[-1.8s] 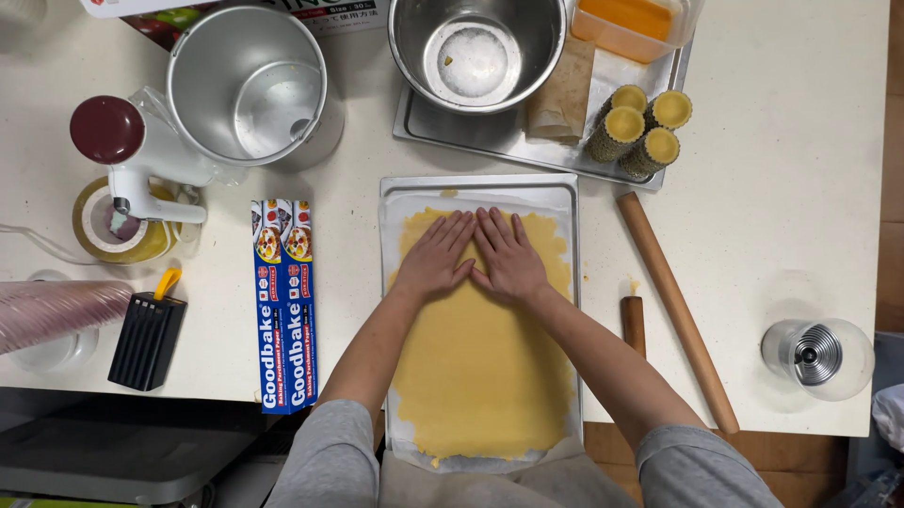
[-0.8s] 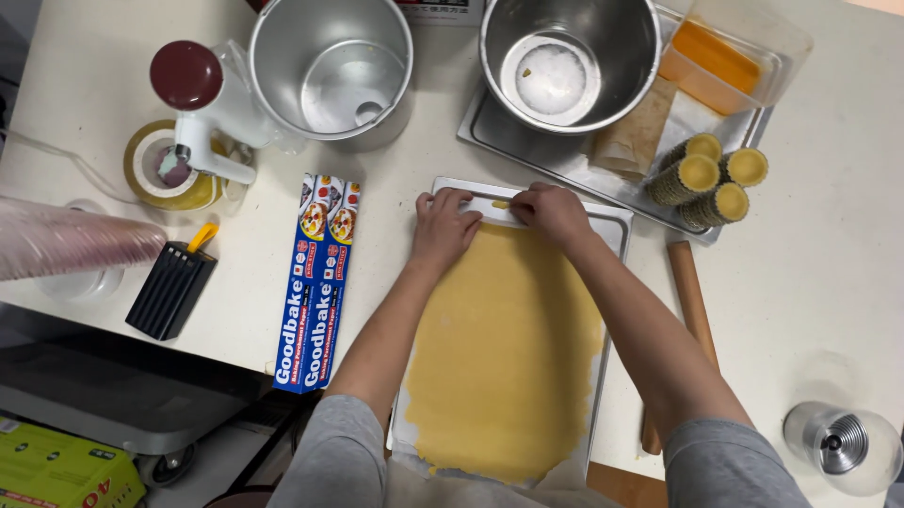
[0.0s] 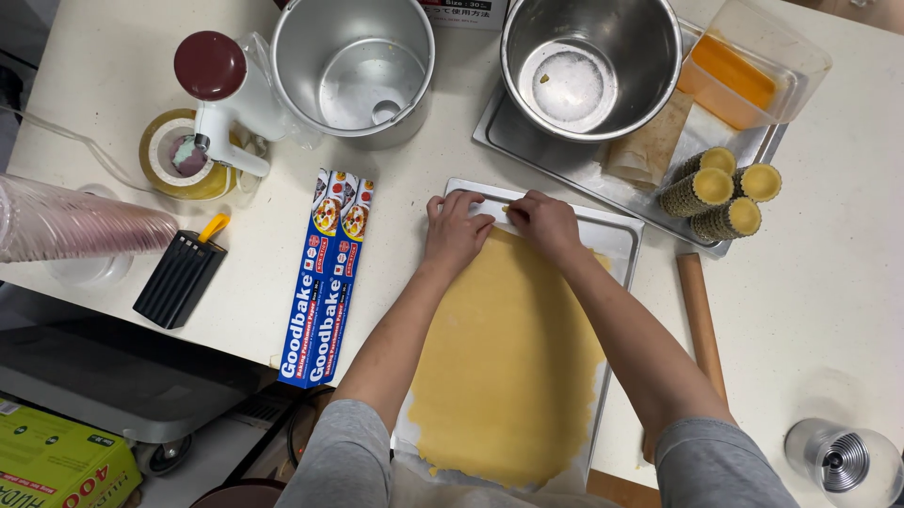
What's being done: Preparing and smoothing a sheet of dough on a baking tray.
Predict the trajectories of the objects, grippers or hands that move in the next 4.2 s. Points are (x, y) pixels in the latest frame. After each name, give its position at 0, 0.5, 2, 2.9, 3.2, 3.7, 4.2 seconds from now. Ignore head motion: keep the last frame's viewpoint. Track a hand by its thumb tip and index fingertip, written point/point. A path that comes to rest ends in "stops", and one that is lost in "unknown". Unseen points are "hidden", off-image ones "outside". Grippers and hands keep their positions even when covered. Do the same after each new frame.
short dark wooden rolling pin: (648, 446) (648, 446) (648, 446) (648, 446) (648, 446) (648, 446) (661, 431)
small oblong dough scrap: (507, 210) (507, 211) (481, 219) hidden hidden hidden hidden
left hand: (490, 228)/(490, 222) (490, 226)/(489, 221) (471, 245)/(470, 219) (472, 256)/(472, 223) (474, 262)/(478, 223) (477, 262)/(473, 229) (484, 266)/(489, 231)
right hand: (511, 212)/(514, 210) (509, 215)/(513, 211) (496, 234)/(491, 214) (475, 259)/(491, 219) (473, 261)/(486, 220) (476, 263)/(490, 226) (625, 397)/(652, 380)

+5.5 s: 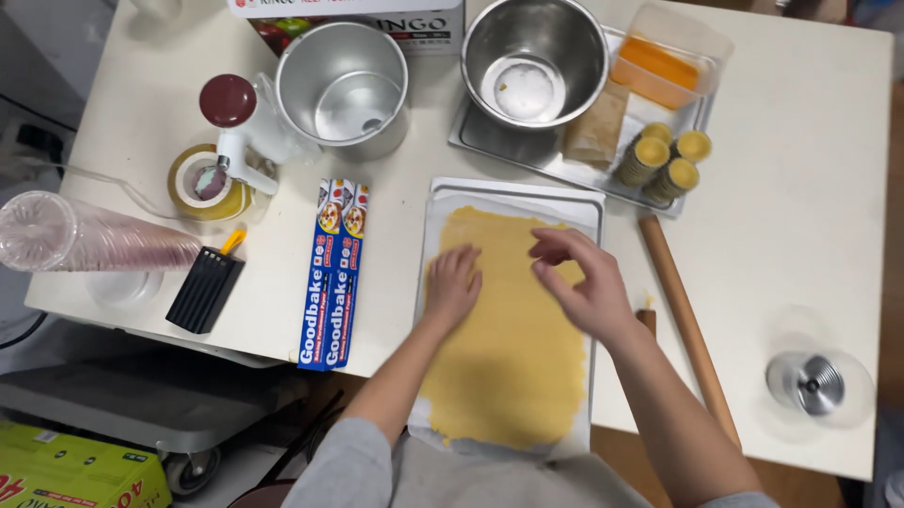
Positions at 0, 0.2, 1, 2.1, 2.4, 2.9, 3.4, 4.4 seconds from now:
left hand: (477, 275)/(475, 251) (463, 207)/(461, 182) (464, 216)/(469, 206) (465, 233)/(468, 208) (461, 232)/(456, 206) (460, 230)/(449, 205) (462, 229)/(453, 202) (478, 236)/(466, 203)
right hand: (536, 265)/(533, 234) (549, 236)/(550, 221) (518, 216)/(511, 210) (467, 241)/(478, 208) (468, 243)/(483, 208) (503, 245)/(525, 211) (534, 249)/(559, 221) (633, 358)/(652, 351)

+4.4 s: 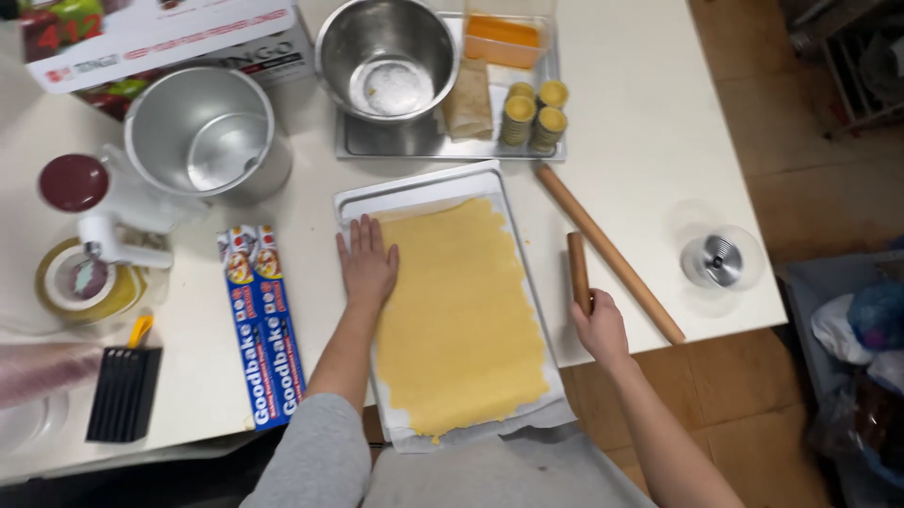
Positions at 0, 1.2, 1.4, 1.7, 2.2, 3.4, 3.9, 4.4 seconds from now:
short dark wooden rolling pin: (579, 274) (419, 246) (393, 242) (385, 217) (382, 186) (383, 196) (392, 227) (394, 227)
translucent parchment cover sheet: (455, 316) (446, 317) (444, 300) stops
left hand: (394, 245)/(371, 217) (377, 236)/(365, 218) (386, 271)/(379, 251) (418, 272)/(393, 244) (408, 226)/(380, 198) (411, 244)/(379, 216) (397, 241)/(377, 223) (376, 220)/(365, 204)
right hand: (572, 303)/(586, 290) (462, 283)/(456, 257) (437, 271)/(423, 249) (420, 265)/(427, 224) (402, 228)/(418, 183) (409, 248)/(420, 201) (431, 280)/(434, 237) (433, 284)/(436, 243)

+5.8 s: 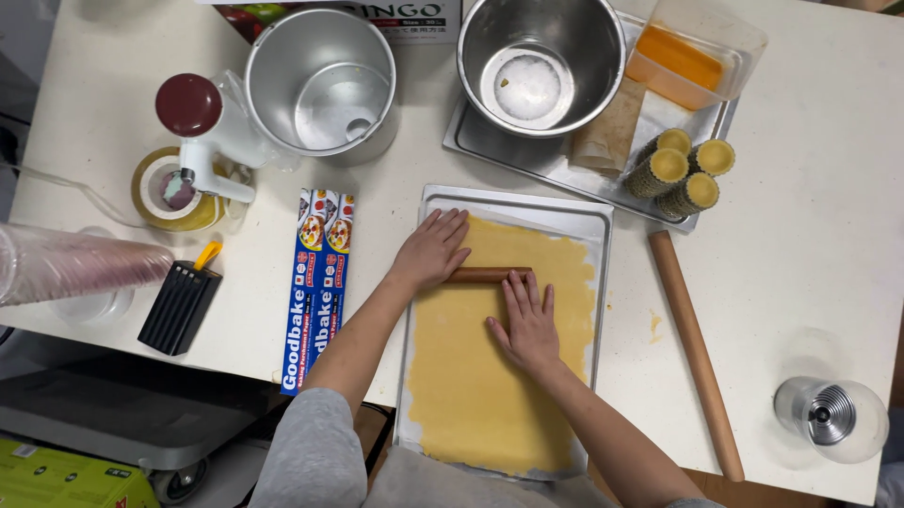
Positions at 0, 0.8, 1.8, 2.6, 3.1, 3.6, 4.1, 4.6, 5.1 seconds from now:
short dark wooden rolling pin: (484, 275) (480, 273) (492, 268) (493, 269) (515, 292) (630, 338) (648, 351) stops
translucent parchment cover sheet: (501, 343) (501, 343) (501, 343) (501, 343) (501, 343) (501, 343) (501, 343) (501, 343) (502, 320)
left hand: (467, 252)/(464, 224) (465, 253)/(461, 215) (501, 252)/(486, 213) (484, 245)/(462, 208) (493, 258)/(477, 221) (499, 286)/(494, 240) (492, 407)/(504, 364) (479, 417)/(487, 381) (428, 422)/(425, 416)
right hand: (489, 320)/(508, 280) (487, 306)/(501, 269) (493, 298)/(507, 260) (494, 297)/(509, 260) (523, 310)/(532, 290) (620, 364)/(638, 359) (553, 413)/(587, 399) (560, 419)/(558, 418) (562, 436)/(581, 421)

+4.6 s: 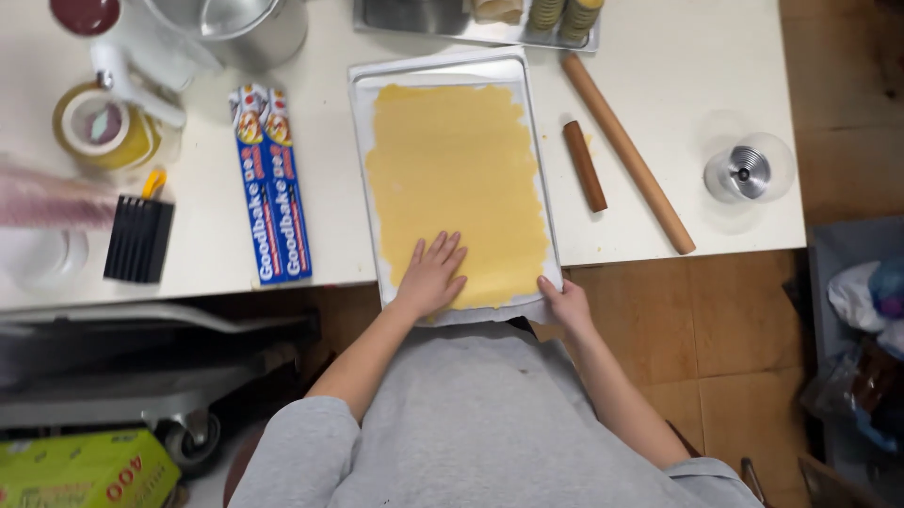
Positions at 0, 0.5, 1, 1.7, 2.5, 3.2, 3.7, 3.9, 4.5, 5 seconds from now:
translucent parchment cover sheet: (458, 196) (458, 183) (467, 183) (463, 181) (466, 183) (470, 206) (479, 210) (478, 210) (476, 202) (477, 194)
left hand: (462, 280)/(462, 247) (418, 307)/(416, 311) (441, 303)/(416, 298) (430, 296)/(408, 292) (365, 294)/(366, 286) (381, 97)/(379, 99) (388, 115)/(387, 122) (386, 117)/(386, 125) (400, 125)/(400, 129) (397, 124)/(396, 125)
right hand: (541, 279)/(542, 286) (547, 293)/(562, 280) (548, 289)/(561, 269) (546, 299)/(553, 283) (546, 291)/(550, 277) (536, 255)/(542, 245) (529, 253)/(533, 243) (525, 251)/(530, 242) (524, 252)/(528, 245) (422, 136)/(425, 141)

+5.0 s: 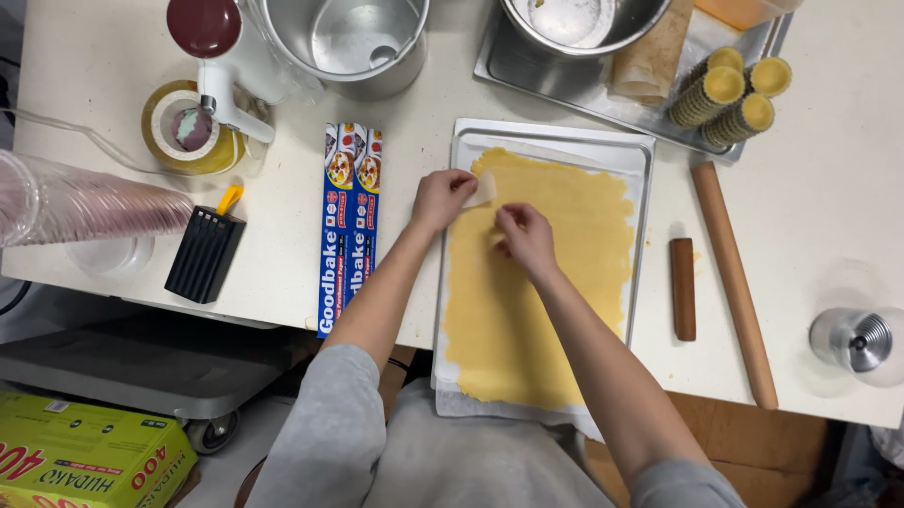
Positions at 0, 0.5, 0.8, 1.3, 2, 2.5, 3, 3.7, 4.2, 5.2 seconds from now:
translucent parchment cover sheet: (541, 279) (541, 281) (537, 282) (538, 282) (536, 283) (534, 282) (535, 280) (524, 296) stops
left hand: (474, 184)/(472, 181) (474, 172)/(470, 170) (475, 178)/(468, 174) (478, 180)/(460, 167) (477, 188)/(458, 168) (475, 186)/(461, 168) (471, 184)/(459, 170) (457, 246)/(463, 227) (519, 269)/(505, 225) (483, 394)/(488, 385)
right hand: (501, 212)/(501, 211) (490, 188)/(490, 198) (489, 190)/(490, 199) (489, 192)/(490, 200) (490, 194)/(491, 202) (489, 193)/(490, 201) (490, 195)/(490, 201) (462, 234)/(474, 186) (515, 269)/(536, 231) (495, 328)/(500, 269)

